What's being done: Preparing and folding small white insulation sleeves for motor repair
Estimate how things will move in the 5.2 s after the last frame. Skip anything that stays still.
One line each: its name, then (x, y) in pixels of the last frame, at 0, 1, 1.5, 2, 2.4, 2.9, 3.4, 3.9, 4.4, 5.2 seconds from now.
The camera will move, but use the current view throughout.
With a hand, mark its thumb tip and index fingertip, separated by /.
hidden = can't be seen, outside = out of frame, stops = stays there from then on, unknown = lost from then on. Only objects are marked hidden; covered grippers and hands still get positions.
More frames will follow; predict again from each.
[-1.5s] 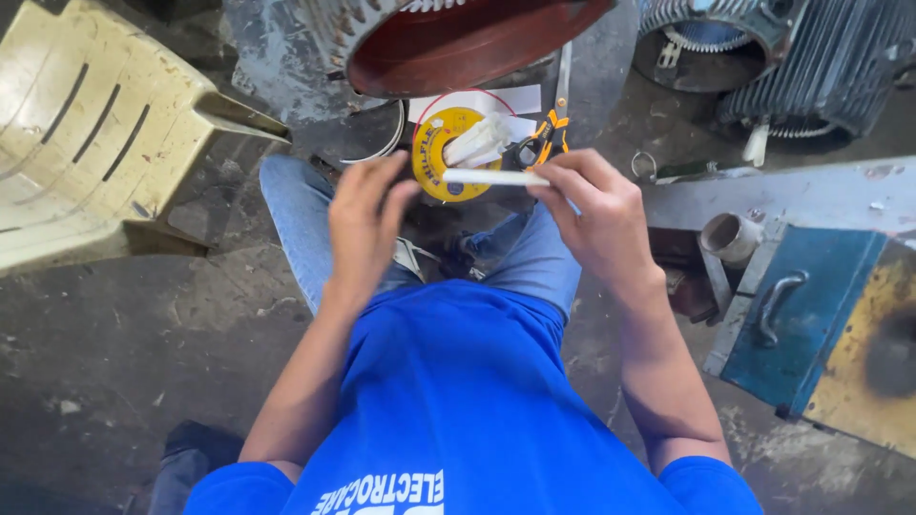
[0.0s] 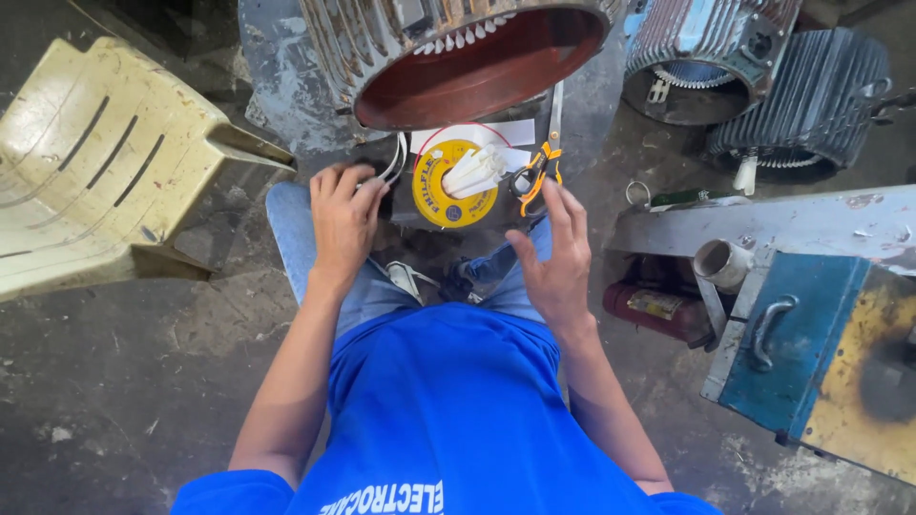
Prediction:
white insulation paper strip: (389, 164) (478, 235) (483, 226) (488, 240) (493, 236) (486, 238) (486, 239) (495, 249) (497, 258) (500, 260)
left hand: (388, 184)/(382, 186) (466, 227)/(471, 226) (478, 234)/(489, 216) (481, 235)/(489, 234) (487, 237)/(493, 229) (483, 234)/(487, 240) (482, 230)/(484, 241) (489, 246)/(494, 255) (490, 255)/(497, 263) (488, 253)/(497, 264)
right hand: (507, 234)/(548, 181) (474, 249)/(480, 226) (493, 230)/(492, 224) (492, 245)/(487, 239) (495, 238)/(493, 238) (487, 240)/(488, 242) (490, 238)/(487, 235) (498, 251)/(500, 248) (500, 266)/(497, 254) (503, 268)/(496, 257)

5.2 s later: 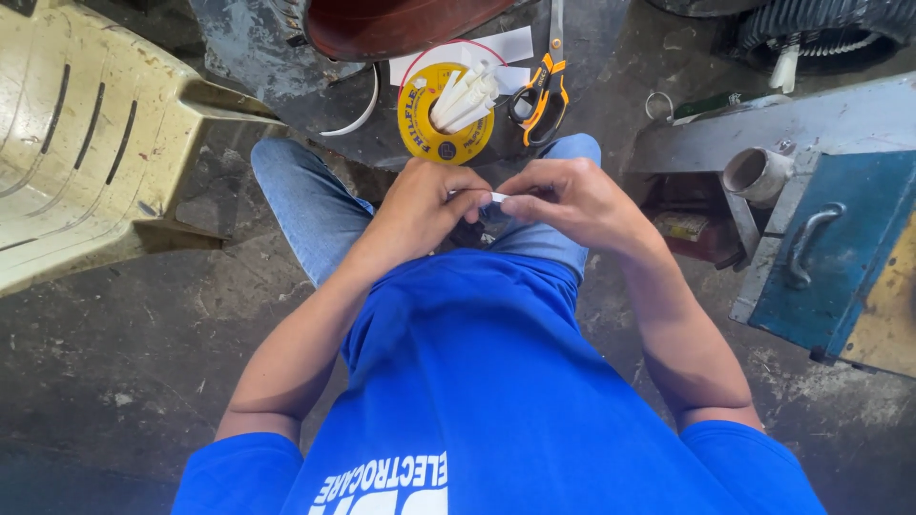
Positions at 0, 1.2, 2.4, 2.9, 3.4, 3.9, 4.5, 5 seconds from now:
white insulation paper strip: (498, 197) (493, 199) (498, 186) (498, 180) (506, 176) (508, 187) (502, 191) (496, 192)
right hand: (502, 207)/(494, 195) (499, 195)/(499, 205) (508, 180)/(506, 182) (496, 170)/(507, 174) (513, 166)/(518, 161) (513, 166)/(518, 180) (504, 172)/(508, 185) (499, 177)/(505, 180)

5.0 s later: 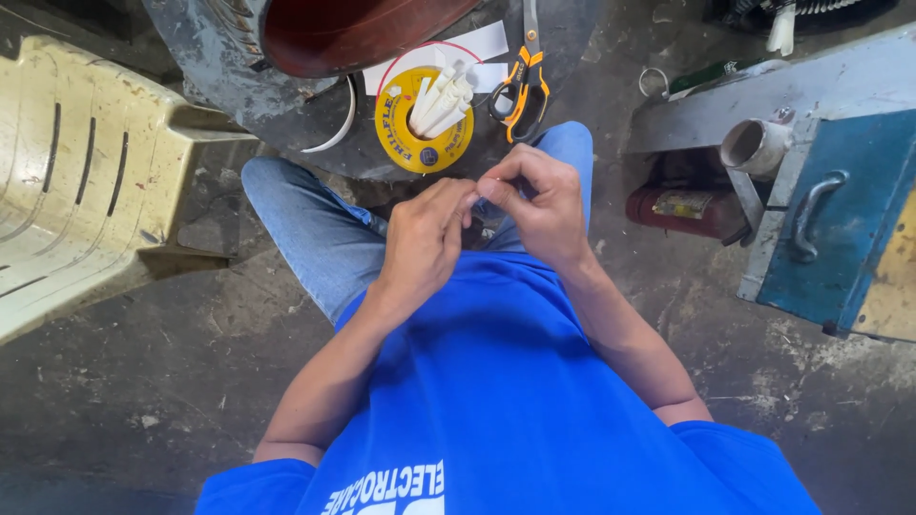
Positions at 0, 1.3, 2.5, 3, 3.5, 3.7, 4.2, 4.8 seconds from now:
white insulation paper strip: (477, 197) (452, 194) (457, 204) (461, 192) (464, 195) (462, 193) (474, 193) (477, 189)
left hand: (473, 191)/(483, 203) (449, 206)/(453, 180) (453, 204)/(455, 195) (435, 193)/(436, 191) (458, 197)/(453, 190) (454, 197)/(454, 191) (464, 190)/(465, 182) (451, 190)/(459, 182)
right hand: (478, 181)/(486, 184) (473, 195)/(464, 187) (458, 202)/(461, 199) (472, 196)/(476, 183) (466, 195)/(470, 190) (464, 191)/(468, 191) (472, 194)/(477, 187) (489, 194)/(490, 183)

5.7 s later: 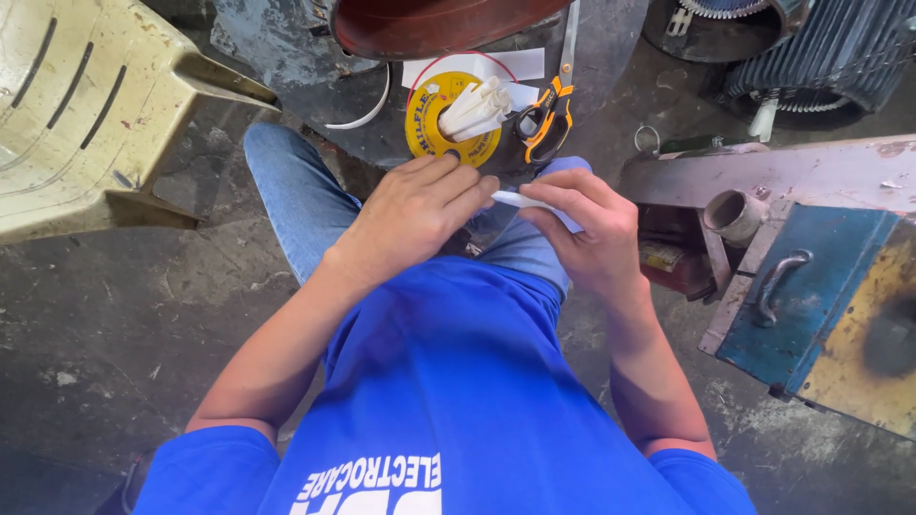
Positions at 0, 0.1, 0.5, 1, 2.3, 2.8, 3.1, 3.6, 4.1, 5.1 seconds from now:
white insulation paper strip: (512, 199) (513, 197) (509, 196) (522, 202) (513, 203) (501, 172) (493, 122) hidden hidden hidden
white insulation paper strip: hidden hidden hidden hidden hidden hidden hidden hidden (384, 96) (472, 259)
left hand: (491, 189)/(480, 191) (504, 194)/(495, 189) (505, 189)/(488, 201) (517, 203)/(519, 186) (506, 198)/(502, 200) (431, 174)/(428, 154) (377, 137)/(370, 129) (372, 126)/(358, 109) (372, 109)/(361, 115) (467, 302)/(464, 300)
right hand: (518, 203)/(519, 188) (521, 200)/(521, 188) (515, 196)/(513, 189) (519, 206)/(524, 190) (508, 203)/(508, 193) (555, 179)/(559, 167) (517, 121)/(524, 126) (471, 150)/(496, 93) (535, 204)/(588, 160) (481, 252)/(486, 223)

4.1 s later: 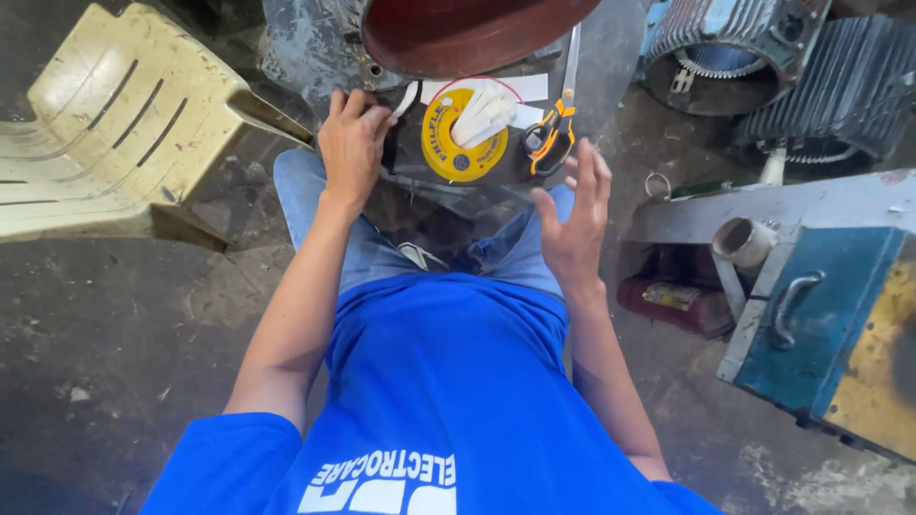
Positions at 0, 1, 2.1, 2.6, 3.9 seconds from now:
white insulation paper strip: (405, 102) (477, 240) (467, 174) (478, 172) (472, 225)
left hand: (394, 113)/(384, 117) (471, 283)/(468, 281) (466, 178)/(473, 163) (477, 174)/(478, 167) (471, 220)/(468, 237)
right hand: (536, 188)/(585, 144) (485, 234)/(491, 207) (477, 179)/(477, 171) (483, 176)/(485, 168) (471, 231)/(470, 225)

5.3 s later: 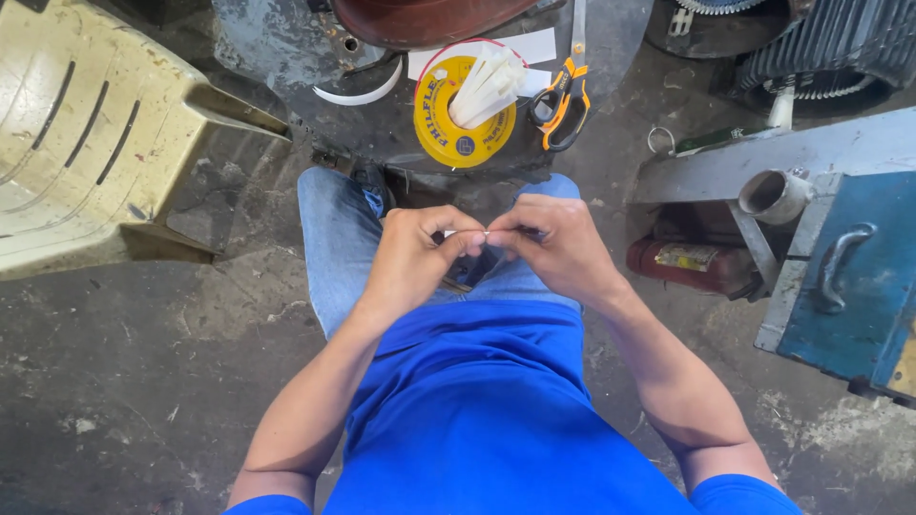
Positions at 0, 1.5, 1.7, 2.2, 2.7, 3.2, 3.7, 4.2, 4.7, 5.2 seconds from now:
white insulation paper strip: (485, 232) (485, 244) (482, 240) (483, 242) (482, 243) (485, 243) (494, 242) (486, 231) (485, 202) (483, 217)
left hand: (487, 234)/(491, 235) (481, 249)/(487, 262) (465, 242)/(473, 256) (470, 249)/(479, 257) (472, 242)/(482, 260) (472, 245)/(487, 244) (482, 243)/(490, 266) (481, 234)/(489, 254) (477, 212)/(497, 226) (474, 220)/(480, 197)
right hand: (487, 235)/(487, 239) (489, 247)/(487, 248) (495, 243)/(490, 232) (495, 239)/(491, 233) (485, 237)/(486, 243) (503, 235)/(500, 237) (497, 226)/(500, 241) (490, 221)/(494, 234) (483, 222)/(476, 197) (492, 226)/(488, 202)

